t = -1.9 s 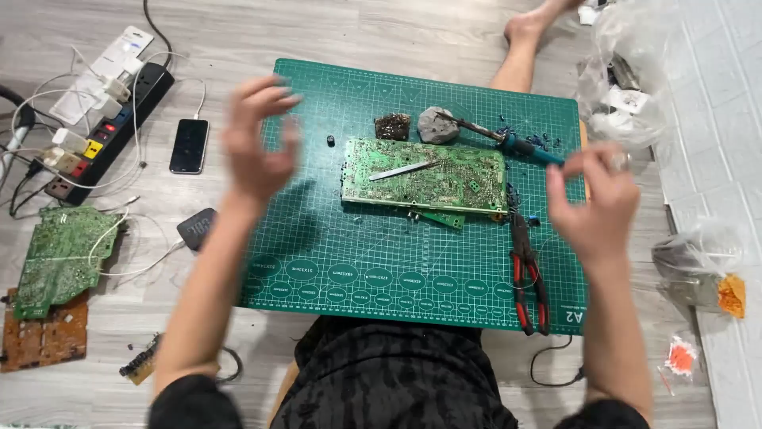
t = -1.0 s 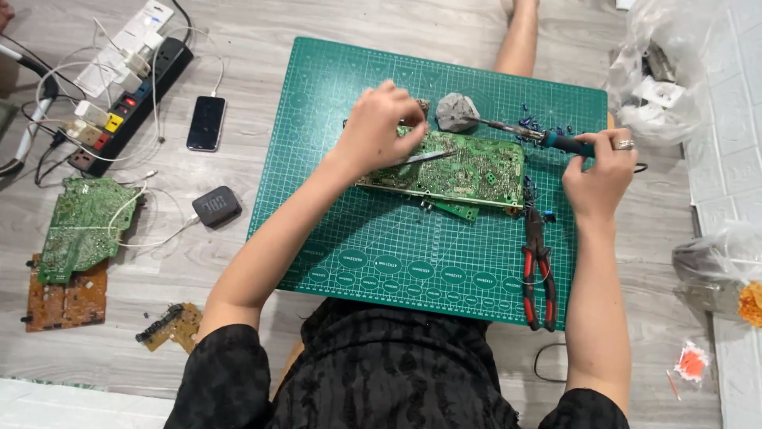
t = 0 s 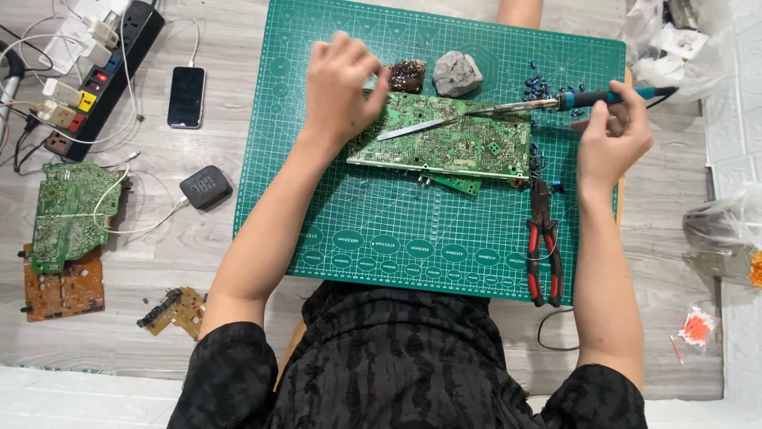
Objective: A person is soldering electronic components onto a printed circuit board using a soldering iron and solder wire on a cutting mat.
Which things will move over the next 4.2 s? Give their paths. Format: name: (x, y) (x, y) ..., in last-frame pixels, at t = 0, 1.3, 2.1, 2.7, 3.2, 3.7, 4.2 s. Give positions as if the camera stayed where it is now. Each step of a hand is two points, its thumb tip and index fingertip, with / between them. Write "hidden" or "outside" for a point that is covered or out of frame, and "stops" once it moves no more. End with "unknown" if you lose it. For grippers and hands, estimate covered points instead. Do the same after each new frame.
teal-handled soldering iron: (571, 100) (582, 128) (556, 135) (562, 132) stops
small black capacitor: (320, 94) (320, 94) (345, 73) (377, 86) (363, 85) (357, 78) (358, 78)
left hand: (385, 66)/(377, 72) (280, 40)/(291, 34) (348, 75)/(352, 74) (372, 67)/(369, 72) (358, 67)/(352, 72) (353, 69)/(353, 67) (352, 71)/(351, 70)
right hand: (600, 106)/(610, 85) (603, 106)/(609, 120) (574, 110)/(568, 126) (583, 103)/(570, 122) stops

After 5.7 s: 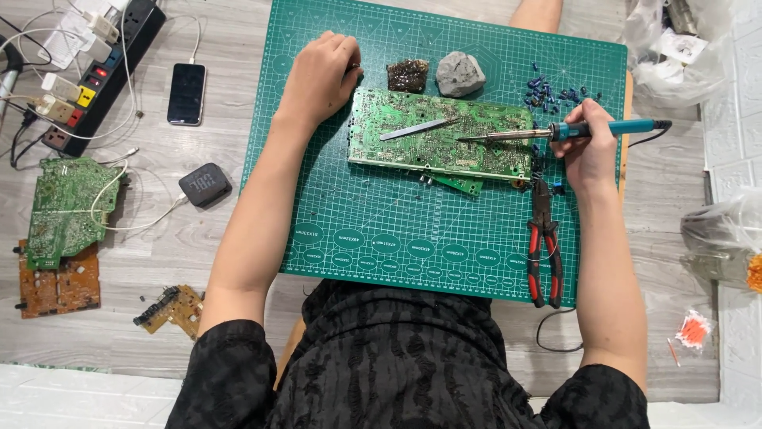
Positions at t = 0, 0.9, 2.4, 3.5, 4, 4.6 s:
left hand: (356, 68)/(351, 61) (355, 67)/(354, 69) (353, 65)/(350, 68) (351, 68)/(363, 59) (346, 45)/(342, 52) (344, 47)/(349, 48)

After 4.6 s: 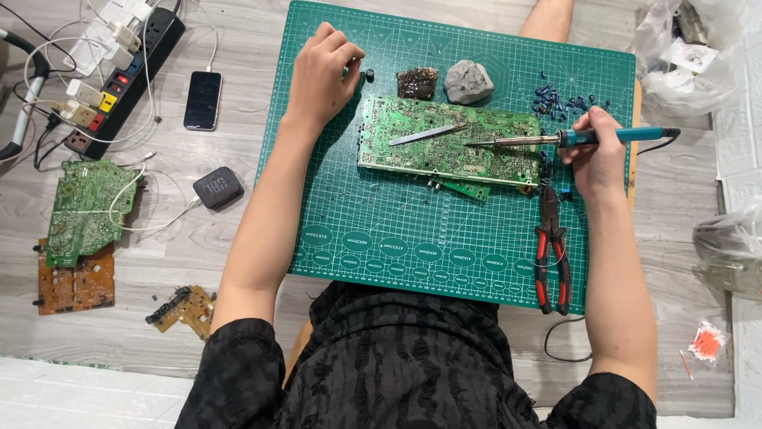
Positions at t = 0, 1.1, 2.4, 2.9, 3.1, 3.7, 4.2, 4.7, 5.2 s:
left hand: (354, 57)/(359, 57) (357, 43)/(351, 55) (331, 44)/(354, 35) (331, 49)/(359, 36) (352, 50)/(361, 19) (376, 75)/(375, 70) stops

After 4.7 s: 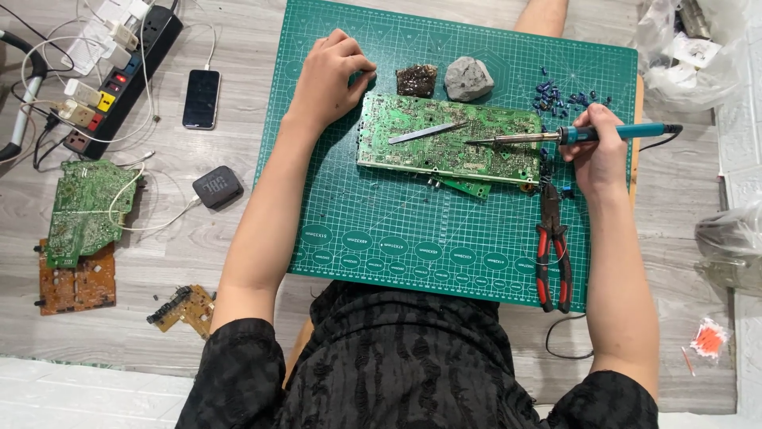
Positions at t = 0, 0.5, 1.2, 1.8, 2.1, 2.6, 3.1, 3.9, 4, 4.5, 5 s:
left hand: (371, 70)/(371, 69) (370, 75)/(373, 73) (368, 75)/(371, 74) (366, 77)/(370, 72) (366, 75)/(365, 76) (367, 74)/(365, 75) (365, 70)/(363, 71) (358, 59)/(360, 56) (363, 62)/(361, 62) stops

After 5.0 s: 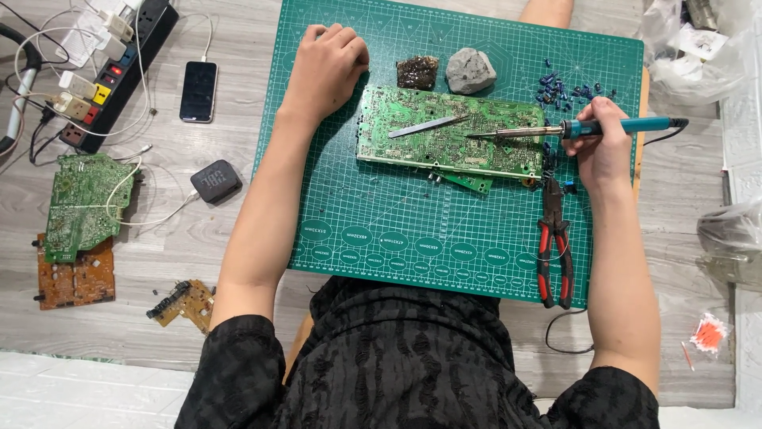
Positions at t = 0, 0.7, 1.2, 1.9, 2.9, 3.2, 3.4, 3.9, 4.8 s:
teal-handled soldering iron: (574, 129) (574, 129) (574, 128) (573, 98) (584, 98) (578, 107) stops
small black capacitor: hidden hidden hidden hidden (366, 52) (367, 50) (370, 37) hidden hidden
left hand: (362, 59)/(360, 59) (361, 60)/(362, 59) (365, 62)/(362, 56) (365, 62)/(362, 58) (366, 51)/(367, 46) (370, 51)/(370, 42) (374, 39)/(372, 27) (477, 161)/(487, 162) (481, 183)/(486, 180)
right hand: (599, 100)/(588, 118) (597, 100)/(587, 118) (599, 99)/(587, 117) (591, 101)/(583, 90) (601, 98)/(583, 91) (587, 110)/(567, 108) (591, 111)/(569, 112) (505, 163)/(503, 163) (489, 169)/(492, 172)

